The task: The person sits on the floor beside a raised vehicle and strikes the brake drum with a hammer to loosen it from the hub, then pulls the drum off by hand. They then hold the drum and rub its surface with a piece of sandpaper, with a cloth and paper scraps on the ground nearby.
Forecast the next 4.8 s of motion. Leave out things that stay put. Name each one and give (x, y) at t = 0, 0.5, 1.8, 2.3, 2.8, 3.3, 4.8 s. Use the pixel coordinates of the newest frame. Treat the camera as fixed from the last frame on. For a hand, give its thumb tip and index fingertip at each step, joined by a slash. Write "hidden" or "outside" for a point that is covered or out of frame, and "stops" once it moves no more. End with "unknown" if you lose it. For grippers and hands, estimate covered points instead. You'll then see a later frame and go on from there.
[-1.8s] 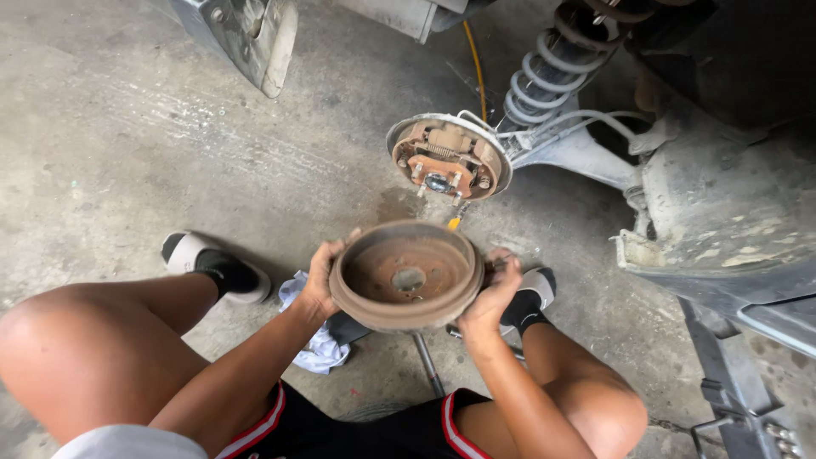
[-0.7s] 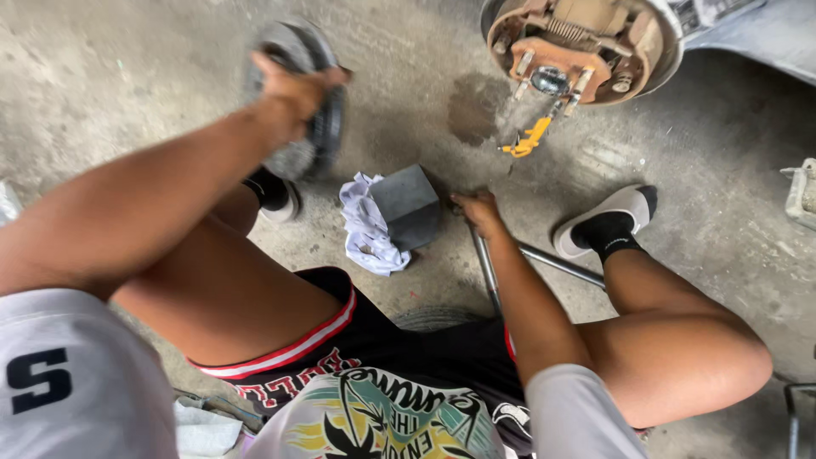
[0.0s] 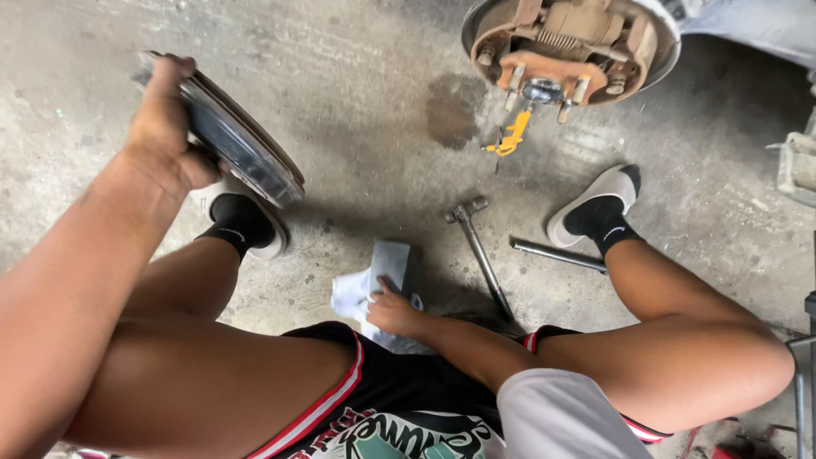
rusty brake drum: (229, 130) (258, 130) (344, 194) (338, 191) (353, 178) (331, 194) (337, 215)
white cloth rag: (361, 301) (339, 294) (506, 201) (483, 266) (495, 290) stops
gray sandpaper sheet: (391, 268) hidden (411, 286) (411, 286) (409, 283) (472, 231) (450, 266)
left hand: (186, 62)/(214, 89) (248, 71)/(217, 93) (332, 184)/(319, 165) (319, 178)/(303, 166) (363, 182)/(330, 164) (316, 165)/(297, 175) (458, 239)/(455, 212)
right hand: (368, 313)/(372, 314) (352, 311)/(342, 286) (541, 198)/(552, 193) (486, 269)/(476, 254) (400, 328)/(394, 304) (492, 213)/(491, 197) (478, 223)/(480, 200)

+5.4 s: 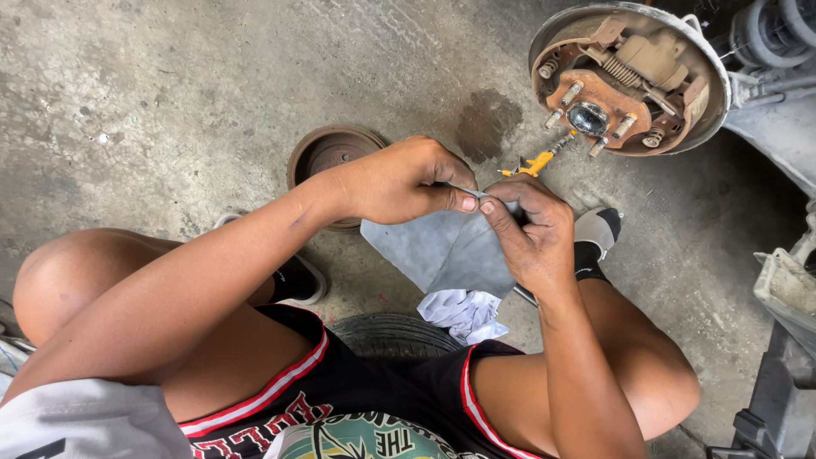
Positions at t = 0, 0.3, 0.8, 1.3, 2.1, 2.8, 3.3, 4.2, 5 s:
gray sandpaper sheet: (444, 249) (442, 253) (416, 257) (540, 246) (570, 217) (461, 208) (459, 199) (484, 206) (482, 218)
gray sandpaper half piece: hidden hidden hidden (230, 142) (496, 321) stops
left hand: (474, 213)/(475, 203) (465, 229)/(468, 206) (411, 241)/(427, 222) (253, 99)/(237, 82) (493, 301)/(487, 277) (467, 232)/(439, 149) (471, 200)/(476, 188) (486, 239)/(484, 229) (466, 204)/(468, 197)
right hand: (482, 203)/(487, 201) (485, 202)/(487, 198) (499, 234)/(503, 234) (573, 229)/(575, 225) (601, 244)/(609, 234) (473, 242)/(476, 216) (466, 217)/(486, 216) (513, 193)/(513, 187) (490, 202)/(491, 197)

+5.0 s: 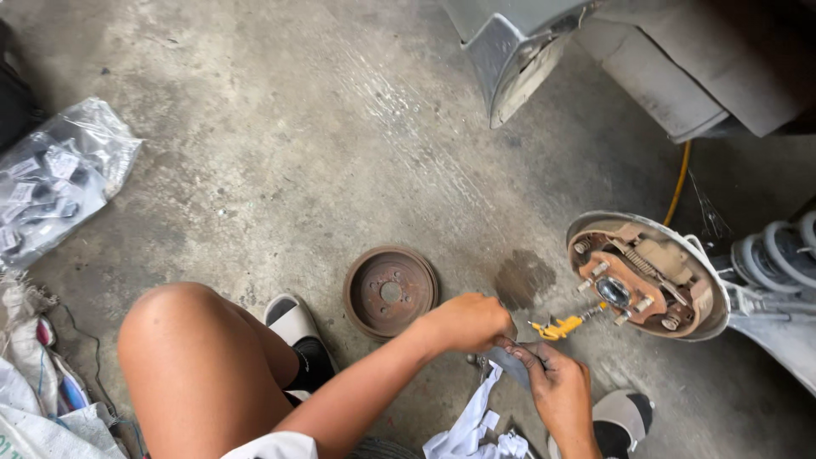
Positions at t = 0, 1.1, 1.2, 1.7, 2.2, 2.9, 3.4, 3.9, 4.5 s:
rusty brake drum: (390, 292) (390, 292) (390, 292) (393, 294) (451, 299) (459, 296) (453, 296) stops
gray sandpaper sheet: (510, 363) (544, 359) (558, 363) (550, 376) (466, 403) (452, 327) (449, 326) (437, 316) (476, 320)
left hand: (497, 346)/(500, 341) (446, 324)/(445, 325) (382, 307)/(360, 310) (360, 287)/(346, 272) (455, 302)/(448, 269) (458, 301)/(463, 277) (451, 303)/(456, 278) (453, 283)/(459, 279) (451, 274)/(455, 272)
right hand: (519, 350)/(520, 347) (541, 354)/(547, 344) (557, 361)/(569, 350) (552, 381)/(556, 362) (479, 412)/(464, 388) (433, 344)/(426, 325) (433, 341)/(431, 315) (437, 321)/(430, 308) (484, 297)/(478, 294)

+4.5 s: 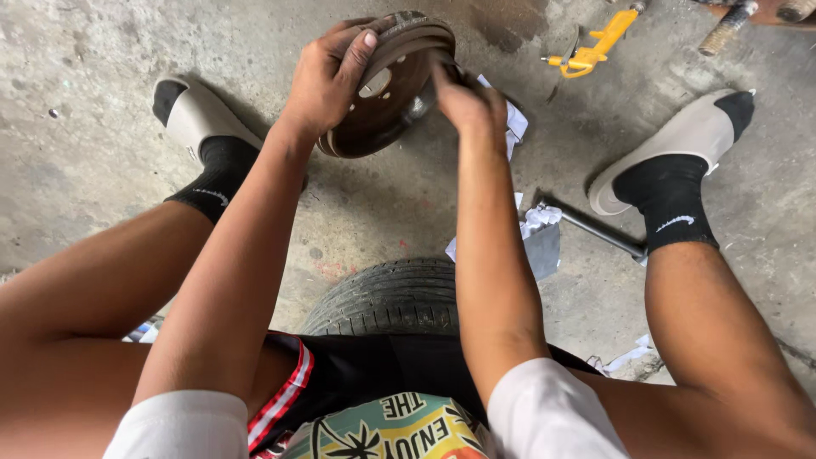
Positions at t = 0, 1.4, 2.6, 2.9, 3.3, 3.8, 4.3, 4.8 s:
rusty brake drum: (386, 85) (418, 83) (412, 95) (406, 88) stops
gray sandpaper sheet: (459, 79) (356, 146) (359, 149) (476, 124) (454, 107) (420, 81) (391, 100) (366, 116)
left hand: (371, 33)/(384, 20) (421, 46)/(416, 43) (396, 59)/(399, 54) (390, 30)/(394, 28) (393, 37)/(397, 31) (406, 21)/(402, 29) (382, 4)/(390, 16) (373, 3)/(382, 17)
right hand: (459, 34)/(448, 35) (354, 129)/(353, 99) (362, 131)/(357, 119) (495, 110)/(490, 94) (420, 51)/(424, 37) (439, 93)/(421, 62) (380, 113)/(366, 78) (375, 119)/(378, 123)

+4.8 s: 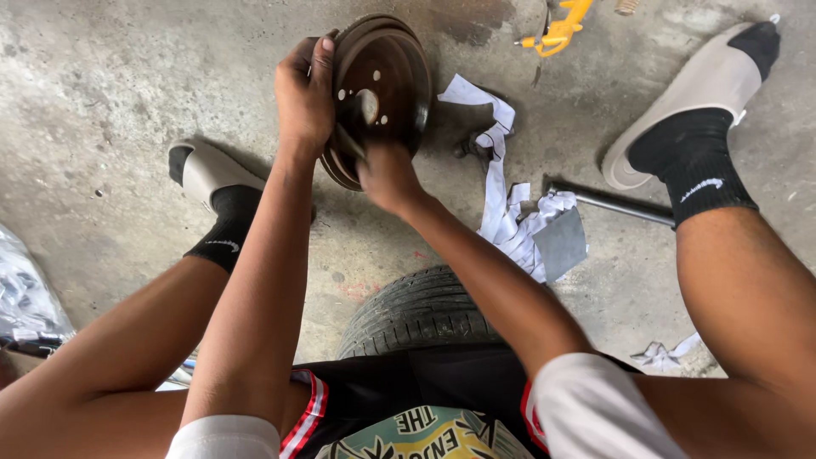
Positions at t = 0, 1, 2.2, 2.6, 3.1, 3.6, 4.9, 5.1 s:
rusty brake drum: (375, 102) (394, 107) (367, 116) (378, 116) (380, 121) (391, 118) (394, 113) (382, 116)
gray sandpaper sheet: (351, 140) (429, 93) (387, 106) (404, 87) (372, 194) (421, 143) (396, 144) (417, 112)
left hand: (326, 35)/(341, 45) (389, 54)/(382, 66) (321, 70)/(336, 61) (346, 74)/(358, 66) (354, 92)/(353, 71) (391, 124)/(361, 88) (371, 69)/(371, 76) (344, 57)/(356, 72)
right hand: (359, 141)/(364, 144) (431, 116)/(424, 94) (411, 115)/(390, 90) (417, 101)/(403, 94) (379, 193)/(362, 175) (402, 179)/(389, 158) (430, 131)/(397, 113) (433, 131)/(403, 105)

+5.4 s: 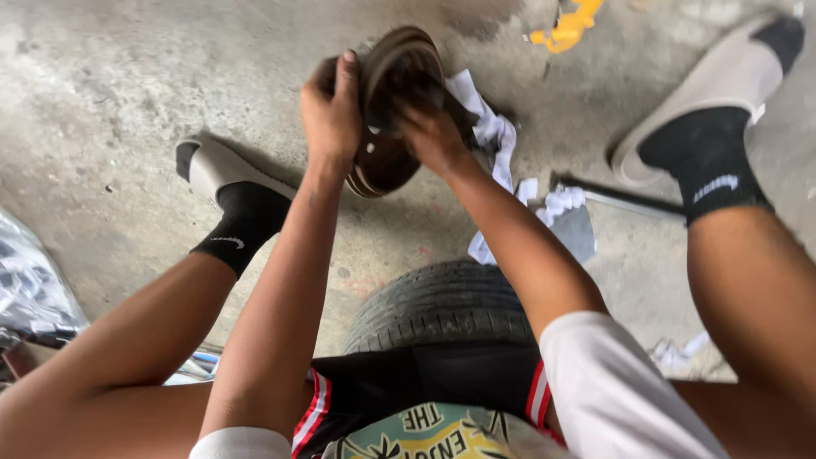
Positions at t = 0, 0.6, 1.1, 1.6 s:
rusty brake drum: (393, 112) (390, 113) (402, 113) (407, 140)
gray sandpaper sheet: (402, 99) (432, 110) (436, 108) (474, 129)
left hand: (346, 53)/(359, 63) (345, 54)/(354, 69) (379, 58)/(375, 63) (402, 111)/(378, 83)
right hand: (402, 126)/(372, 99) (424, 147)/(412, 130) (437, 134)/(417, 106) (503, 112)/(497, 101)

